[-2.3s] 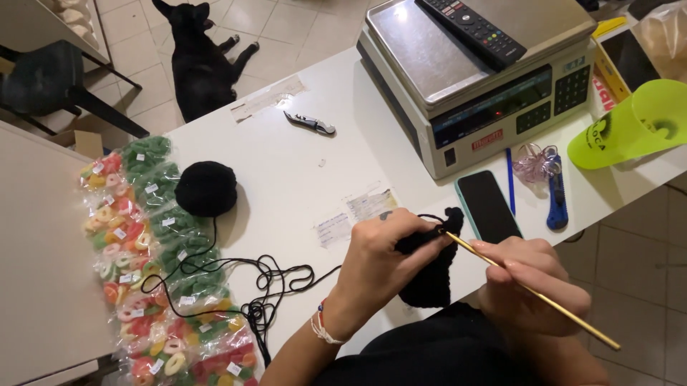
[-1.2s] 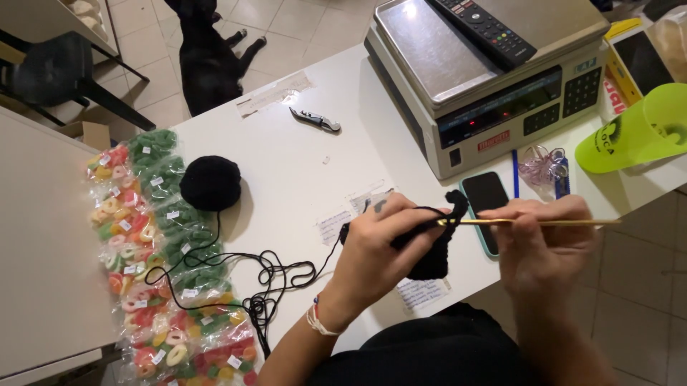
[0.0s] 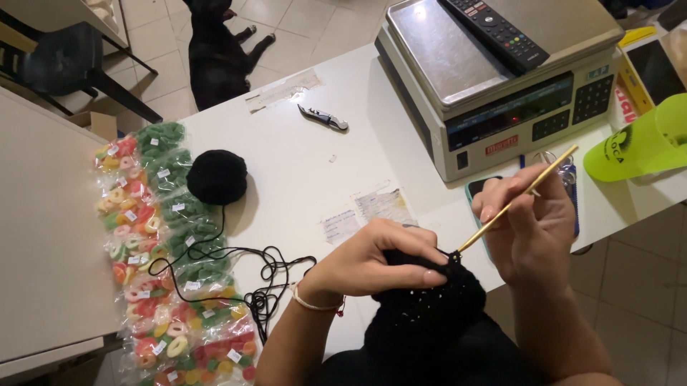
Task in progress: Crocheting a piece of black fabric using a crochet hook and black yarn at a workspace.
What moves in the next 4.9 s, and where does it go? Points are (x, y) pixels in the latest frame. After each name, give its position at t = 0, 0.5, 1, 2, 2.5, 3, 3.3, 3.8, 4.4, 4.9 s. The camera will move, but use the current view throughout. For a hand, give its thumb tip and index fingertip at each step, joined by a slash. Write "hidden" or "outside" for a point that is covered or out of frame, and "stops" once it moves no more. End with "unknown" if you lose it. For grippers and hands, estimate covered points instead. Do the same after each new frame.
gold crochet hook: (517, 199) (479, 213) (560, 221) (572, 216) (536, 248) (525, 218) (537, 204) (544, 201) (557, 254) (529, 251)
black crocheted fabric piece: (427, 300) (440, 272) (459, 267) (475, 269) (459, 255) (465, 270) (465, 279) (464, 287) (451, 268) (453, 272)
left hand: (438, 282)/(449, 272) (454, 251)/(451, 237) (443, 239)/(448, 236) (452, 233)/(462, 239) (450, 213)/(441, 210) (452, 238)/(468, 216) (458, 253)/(467, 250) (451, 252)/(463, 255) (446, 237)/(438, 225) (453, 243)/(456, 237)
right hand: (521, 202)/(512, 192) (491, 202)/(474, 210) (544, 217)/(556, 215) (565, 217)/(572, 206) (508, 238)/(536, 240) (515, 215)/(530, 213) (546, 202)/(535, 198) (558, 194)/(544, 195) (527, 249)/(552, 247) (505, 245)/(491, 223)

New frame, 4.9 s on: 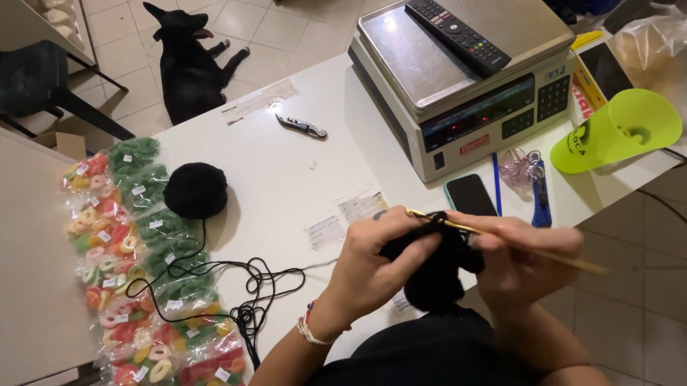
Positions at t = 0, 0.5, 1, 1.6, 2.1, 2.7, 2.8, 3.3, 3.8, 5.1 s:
gold crochet hook: (505, 240) (502, 212) (468, 250) (504, 199) (513, 209) (470, 268) (463, 253) (508, 194) (479, 263) (477, 188)
black crocheted fabric piece: (436, 266) (446, 267) (427, 249) (443, 286) (439, 266) (419, 247) (416, 238) (445, 245) (420, 231) (409, 285)
left hand: (434, 238)/(436, 232) (434, 239)/(437, 230) (435, 224)/(432, 207) (438, 266)/(443, 263) (436, 239)/(427, 229) (424, 225)/(416, 222) (430, 226)/(422, 217) (424, 228)/(424, 221) (418, 211)/(414, 212) (423, 259)/(428, 254)
right hand: (482, 235)/(468, 216) (503, 215)/(503, 209) (466, 261)/(482, 250) (518, 192)/(505, 188) (512, 206)/(513, 206) (444, 258)/(458, 253) (437, 252)/(460, 250) (517, 194)/(522, 188) (451, 249)/(470, 252) (483, 183)/(482, 179)

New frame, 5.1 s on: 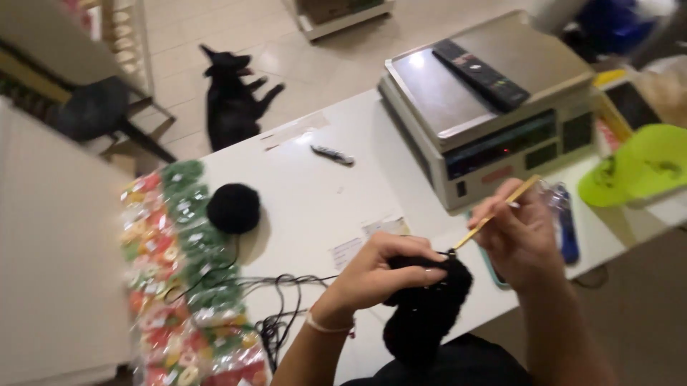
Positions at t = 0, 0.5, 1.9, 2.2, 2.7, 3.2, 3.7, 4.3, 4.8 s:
gold crochet hook: (494, 213) (468, 225) (522, 229) (519, 250) (511, 252) (539, 224) (523, 231) (479, 310) (549, 262)
black crocheted fabric piece: (427, 300) (439, 288) (463, 281) (455, 268) (454, 288) (470, 304) (461, 292) (433, 267) (457, 288)
left hand: (441, 276)/(446, 272) (448, 258)/(442, 263) (437, 242)/(445, 246) (439, 236)/(438, 221) (442, 257)/(451, 240) (446, 277)/(460, 270) (437, 259)/(439, 250) (426, 248)/(423, 235) (439, 259)/(446, 252)
right hand: (499, 208)/(499, 205) (479, 219)/(466, 224) (540, 224)/(545, 220) (511, 248)/(532, 245) (509, 256)/(520, 248) (553, 220)/(543, 214) (535, 228)/(538, 231) (452, 293)/(474, 297) (536, 257)/(561, 258)

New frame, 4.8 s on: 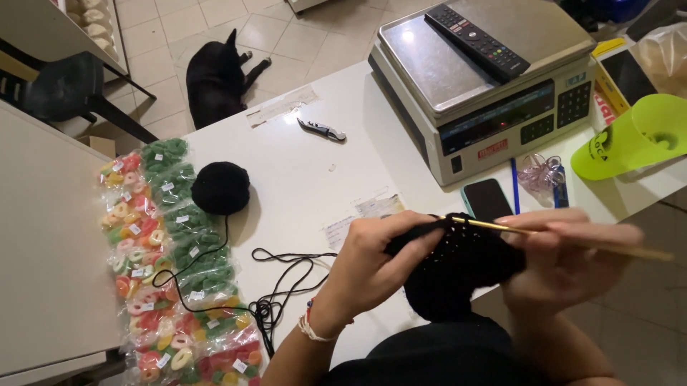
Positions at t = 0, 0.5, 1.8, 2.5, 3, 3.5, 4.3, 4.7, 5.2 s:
gold crochet hook: (553, 237) (517, 261) (501, 192) (490, 266) (530, 215) (464, 261) (496, 222) (512, 196) (480, 202)
black crocheted fabric piece: (456, 266) (454, 252) (467, 279) (426, 247) (449, 259) (419, 238) (440, 274) stops
left hand: (437, 237)/(444, 230) (433, 210)/(423, 221) (443, 259)/(448, 250) (412, 221)/(414, 211) (420, 224)/(428, 216) (411, 203)/(406, 194) (429, 237)/(434, 202) (417, 246)/(432, 239) (409, 250)/(414, 242)
right hand: (540, 232)/(564, 233) (507, 260)/(518, 246) (520, 175)/(504, 187) (461, 259)/(483, 255) (537, 209)/(546, 213) (447, 255)/(464, 256) (498, 228)/(514, 214) (524, 191)/(519, 189) (494, 198)/(493, 204)

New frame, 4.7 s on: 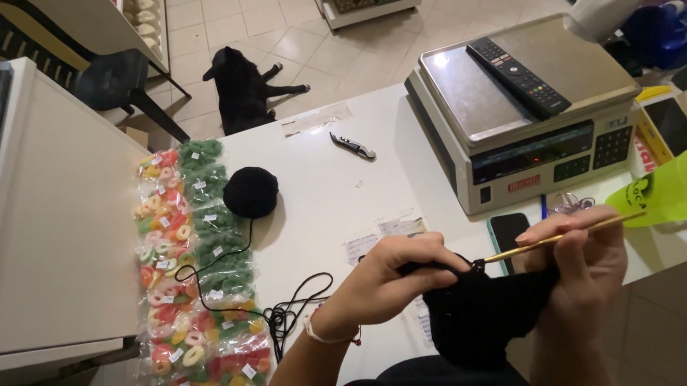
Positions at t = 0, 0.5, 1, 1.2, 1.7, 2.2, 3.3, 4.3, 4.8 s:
gold crochet hook: (558, 238) (523, 239) (522, 304) (495, 295) (578, 275) (549, 303) (582, 294) outside (560, 341)
black crocheted fabric piece: (481, 313) (478, 308) (463, 280) (464, 271) (473, 296) (489, 310) (507, 378) (506, 315) (505, 335)
left hand: (454, 277)/(470, 271) (445, 280)/(450, 272) (448, 261)/(449, 249) (466, 264)/(462, 256) (450, 263)/(457, 260) (467, 260)/(464, 252) (480, 338)/(487, 337) (493, 301)/(498, 284) (495, 308)/(499, 308)
right hand: (573, 234)/(566, 232) (539, 238)/(536, 243) (506, 326)/(535, 304) (477, 290)/(495, 291) (573, 268)/(587, 272) (551, 297)/(532, 282) (608, 285)/(591, 289) (511, 361)/(540, 375) (557, 339)/(558, 336)

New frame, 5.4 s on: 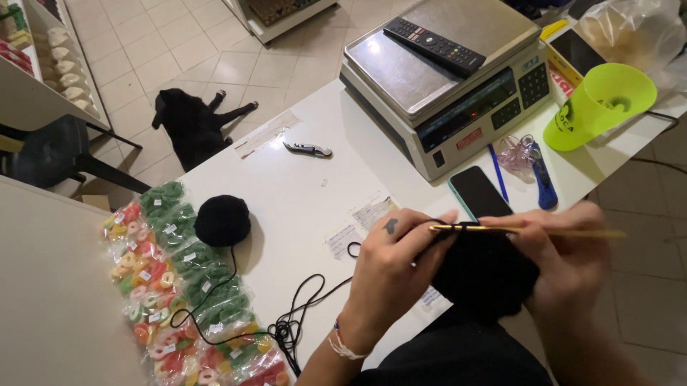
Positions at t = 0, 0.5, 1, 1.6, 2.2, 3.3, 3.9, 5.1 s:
gold crochet hook: (526, 231) (506, 248) (515, 206) (486, 204) (489, 217) (509, 196) (512, 267) (536, 221)
black crocheted fabric piece: (483, 270) (467, 264) (463, 283) (455, 269) (445, 271) (464, 271) (443, 252) (467, 257)
left hand: (452, 233)/(452, 214) (449, 230)/(452, 211) (443, 270)/(446, 264) (429, 228)/(425, 229) (414, 223)/(415, 248) (425, 227)/(430, 249) (428, 232)/(432, 225) (440, 219)/(438, 209)
right hand: (521, 225)/(540, 227) (491, 251)/(506, 248) (525, 198)/(519, 204) (492, 202)/(497, 207) (479, 241)/(495, 242) (497, 193)/(489, 203) (458, 245)/(483, 246) (503, 212)/(533, 219)

